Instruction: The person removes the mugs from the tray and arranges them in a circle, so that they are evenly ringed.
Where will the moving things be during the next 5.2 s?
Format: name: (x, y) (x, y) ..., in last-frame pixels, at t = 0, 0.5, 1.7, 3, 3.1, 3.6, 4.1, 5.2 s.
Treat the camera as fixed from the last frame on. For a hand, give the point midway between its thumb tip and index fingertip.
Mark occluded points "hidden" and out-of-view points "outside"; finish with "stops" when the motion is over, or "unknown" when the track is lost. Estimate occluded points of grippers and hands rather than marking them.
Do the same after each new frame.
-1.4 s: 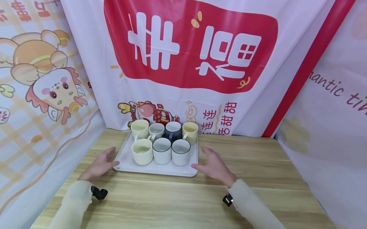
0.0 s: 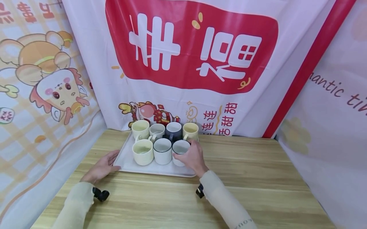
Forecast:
white mug with black rim: (181, 153) (184, 154) (211, 153) stops
right hand: (177, 147) (180, 148) (207, 148) (196, 140) (192, 141) (171, 144) (163, 147) (162, 147)

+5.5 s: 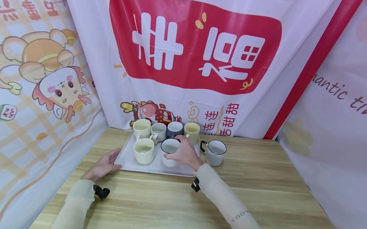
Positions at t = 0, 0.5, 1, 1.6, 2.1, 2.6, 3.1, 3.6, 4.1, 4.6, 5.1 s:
white mug with black rim: (170, 153) (186, 146) (211, 140) (237, 137) (241, 140) (235, 145) (232, 147) stops
right hand: (168, 146) (181, 139) (206, 134) (232, 131) (236, 134) (230, 141) (227, 143) (226, 141) (218, 133) (189, 137) (162, 145)

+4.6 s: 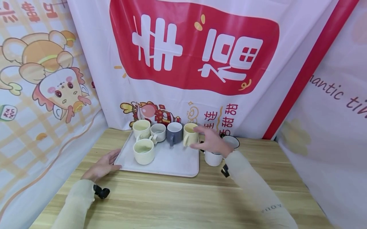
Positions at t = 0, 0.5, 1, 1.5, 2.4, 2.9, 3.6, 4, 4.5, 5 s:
wide cream mug: (144, 152) (144, 152) (144, 152) (144, 152) (148, 155) (169, 153) (225, 147) (251, 145) (256, 149) (251, 153)
right hand: (189, 137) (162, 146) (148, 150) (140, 149) (144, 152) (165, 150) (220, 142) (246, 140) (252, 145) (247, 149)

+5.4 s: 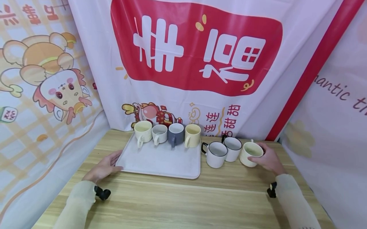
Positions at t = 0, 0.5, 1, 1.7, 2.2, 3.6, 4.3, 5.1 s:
yellow mug: (193, 135) (193, 135) (193, 135) (193, 135) (193, 135) (191, 138) (189, 136) (209, 143)
right hand: (248, 151) (246, 149) (243, 136) (213, 129) (195, 127) (188, 135) (185, 134) (207, 139)

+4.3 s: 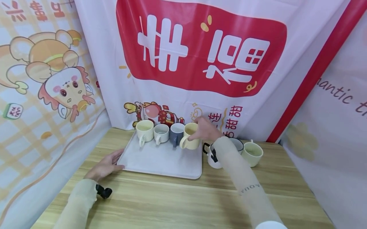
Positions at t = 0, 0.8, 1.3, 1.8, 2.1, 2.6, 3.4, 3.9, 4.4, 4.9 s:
yellow mug: (192, 136) (214, 143) (225, 160) (224, 170) stops
right hand: (188, 134) (210, 139) (221, 155) (220, 166) (219, 166) (219, 167) (218, 157) (191, 147) (174, 143) (172, 141)

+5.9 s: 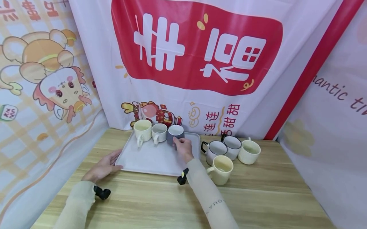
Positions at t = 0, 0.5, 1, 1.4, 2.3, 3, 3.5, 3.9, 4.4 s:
dark gray mug: (175, 135) (172, 141) (172, 138) (189, 139) (261, 156) (263, 169) stops
right hand: (171, 140) (170, 142) (176, 140) (199, 140) (273, 155) (274, 167) (275, 166) (272, 167) (267, 151)

